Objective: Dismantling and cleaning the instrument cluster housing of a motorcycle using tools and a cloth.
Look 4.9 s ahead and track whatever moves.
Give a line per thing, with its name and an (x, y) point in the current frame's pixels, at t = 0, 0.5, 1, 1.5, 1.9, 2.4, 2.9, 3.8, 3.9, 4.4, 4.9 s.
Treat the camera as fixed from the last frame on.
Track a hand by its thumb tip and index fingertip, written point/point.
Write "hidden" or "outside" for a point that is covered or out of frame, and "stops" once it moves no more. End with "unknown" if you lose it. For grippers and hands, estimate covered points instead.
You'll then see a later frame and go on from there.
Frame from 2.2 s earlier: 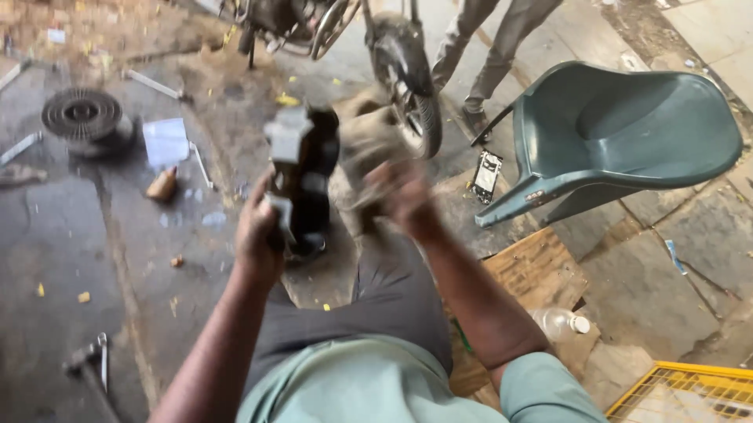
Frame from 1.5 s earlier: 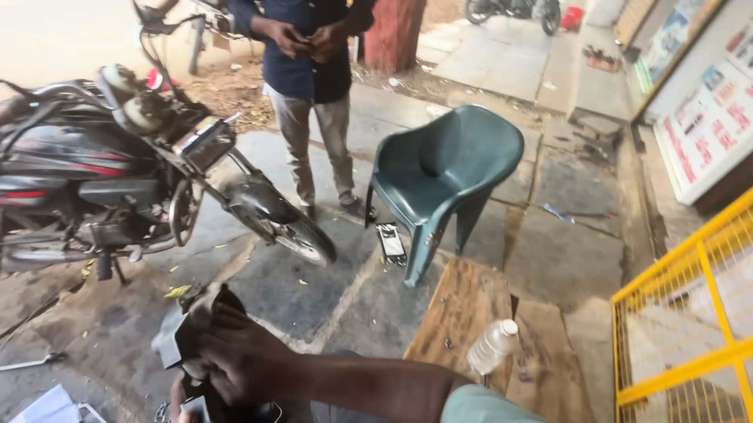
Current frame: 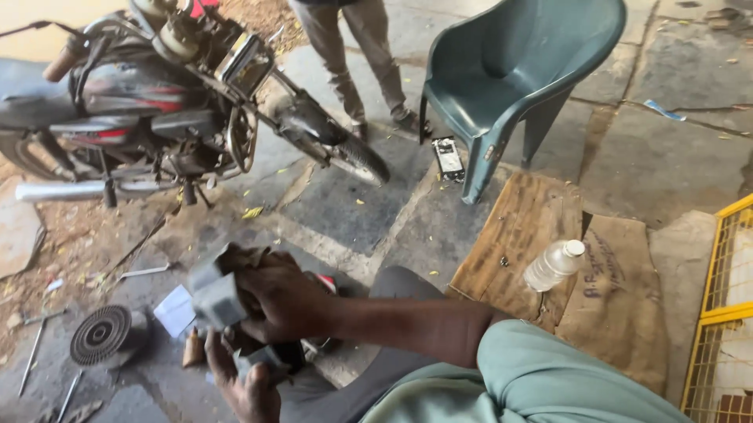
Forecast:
grey-black instrument cluster housing: (235, 315) (220, 311) (223, 302) (226, 292) (224, 292) (165, 271) (159, 285) (214, 241) (206, 241) (187, 252) (198, 253)
dirty grey cloth rag: (249, 261) (232, 241) (244, 261) (232, 247) (234, 232) (220, 328) (157, 261) (258, 275) (295, 272) (267, 269) (251, 337)
left hand: (261, 366)/(223, 321) (239, 382)/(210, 325) unknown
right hand: (247, 319)/(235, 278) (232, 330)/(209, 286) (243, 311)/(268, 298) (215, 315)/(208, 252) (223, 306)/(207, 266) (232, 332)/(228, 315) (221, 290)/(207, 262) (256, 346)/(239, 328) (253, 326)/(229, 307) (241, 315)/(209, 302) (225, 299)/(210, 287)

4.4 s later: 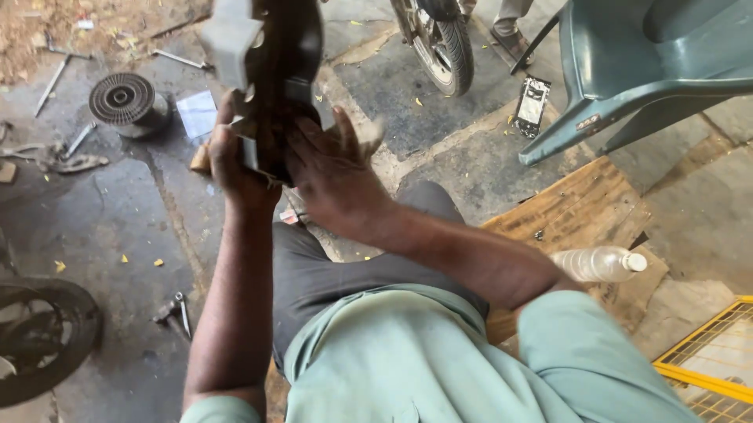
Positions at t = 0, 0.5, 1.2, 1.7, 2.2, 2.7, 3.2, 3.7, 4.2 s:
grey-black instrument cluster housing: (271, 76) (276, 85) (283, 88) (264, 95) (216, 112) (253, 104) (210, 146) (176, 146) (176, 136)
dirty grey cloth rag: (347, 141) (300, 201) (298, 203) (258, 166) (237, 164) (234, 174) (264, 199) (246, 173) (227, 208)
left hand: (226, 132)/(254, 90) (213, 141)/(250, 101) (239, 150)/(253, 105) (215, 156)/(235, 126) (182, 166)/(238, 121) (204, 167)/(244, 126) (258, 139)/(265, 121) (224, 150)/(233, 149) (207, 138)/(219, 123)
right hand: (301, 175)/(277, 145) (289, 149)/(281, 129) (289, 162)/(264, 154) (258, 199)/(243, 175) (227, 252)/(236, 167) (236, 197)/(230, 153) (258, 202)/(247, 180) (246, 216)/(235, 199) (249, 217)/(240, 214)

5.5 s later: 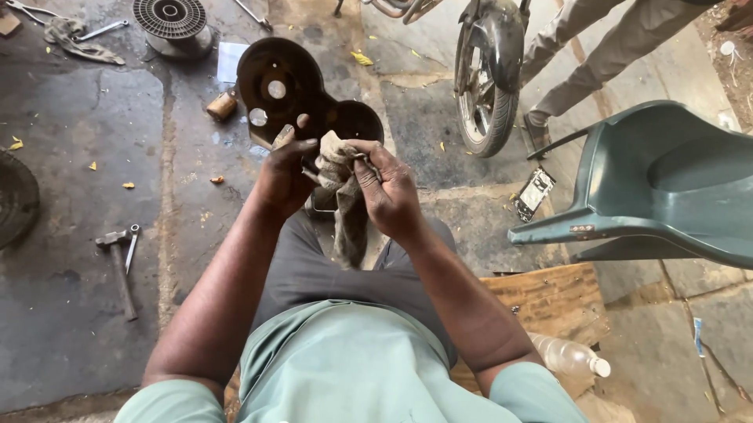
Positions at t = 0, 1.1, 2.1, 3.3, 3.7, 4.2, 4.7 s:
grey-black instrument cluster housing: (300, 106) (118, 298) (104, 254) (297, 121) (287, 93) (314, 94) (341, 99)
dirty grey cloth rag: (341, 188) (366, 192) (510, 56) (312, 154) (302, 138) (313, 190) (328, 200)
left hand: (309, 143)/(316, 122) (133, 316)/(113, 331) (124, 281)/(86, 274) (282, 126)/(302, 113) (273, 103)/(298, 94) (297, 119)/(318, 109) (301, 108)/(324, 104)
right hand: (357, 161)/(344, 147) (372, 165)/(365, 155) (431, 105)/(419, 110) (303, 149)/(292, 130) (307, 192)/(288, 161) (300, 194)/(299, 155) (313, 165)/(316, 135)

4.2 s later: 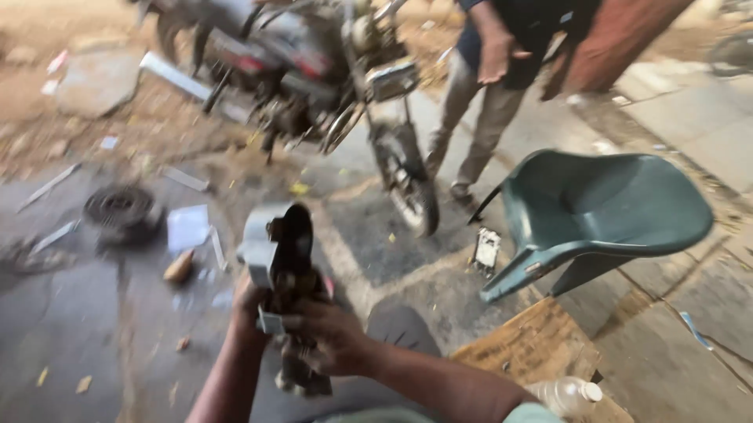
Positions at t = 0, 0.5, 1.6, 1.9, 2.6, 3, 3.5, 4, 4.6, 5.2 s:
grey-black instrument cluster housing: (280, 258) (305, 253) (264, 248) (270, 242) (245, 246) (250, 249) (248, 248) (231, 285) (240, 277) (248, 298)
dirty grey cloth rag: (300, 347) (320, 347) (308, 286) (305, 284) (316, 319) (269, 301) (276, 298) (285, 325) (307, 287) (291, 275)
left hand: (271, 286)/(288, 268) (272, 275)/(292, 261) (237, 281)/(274, 257) (244, 290)/(268, 259) (221, 295)/(246, 272) (232, 298)/(259, 284) (232, 311)/(254, 304) (256, 313)/(261, 285) (261, 302)/(276, 287) (247, 307)/(278, 282)
right hand: (289, 355)/(279, 319) (296, 321)/(291, 291) (275, 347)/(274, 287) (285, 331)/(276, 292) (324, 327)/(305, 317) (274, 341)/(267, 306) (253, 334)/(262, 307) (283, 308)/(294, 305) (296, 283)/(302, 280) (272, 297)/(265, 278)

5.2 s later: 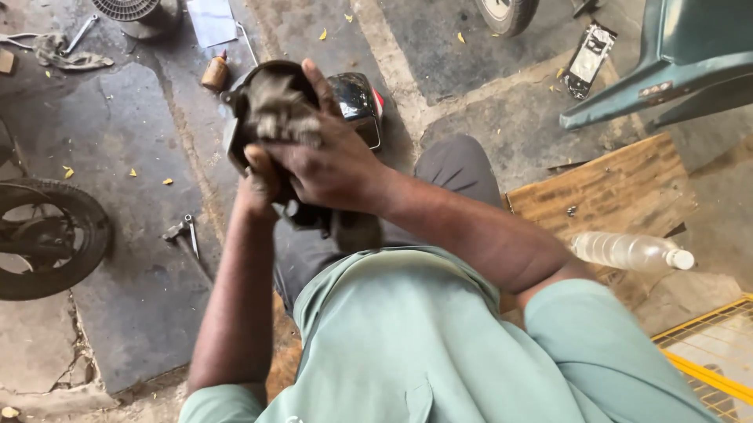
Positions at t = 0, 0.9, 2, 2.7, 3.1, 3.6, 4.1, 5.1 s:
grey-black instrument cluster housing: (253, 135) (264, 133) (168, 203) (216, 211) (268, 165) (458, 143) (618, 181) hidden
dirty grey cloth rag: (286, 112) (306, 89) hidden (534, 254) stops
left hand: (250, 148)/(289, 114) (276, 145)/(297, 109) (262, 152)/(271, 170) (210, 163)/(229, 164) (233, 155)/(249, 138) (375, 206)/(376, 159) (271, 197)/(254, 171) (293, 225)/(279, 204)
right hand: (277, 137)/(265, 112) (296, 143)/(278, 114) unknown

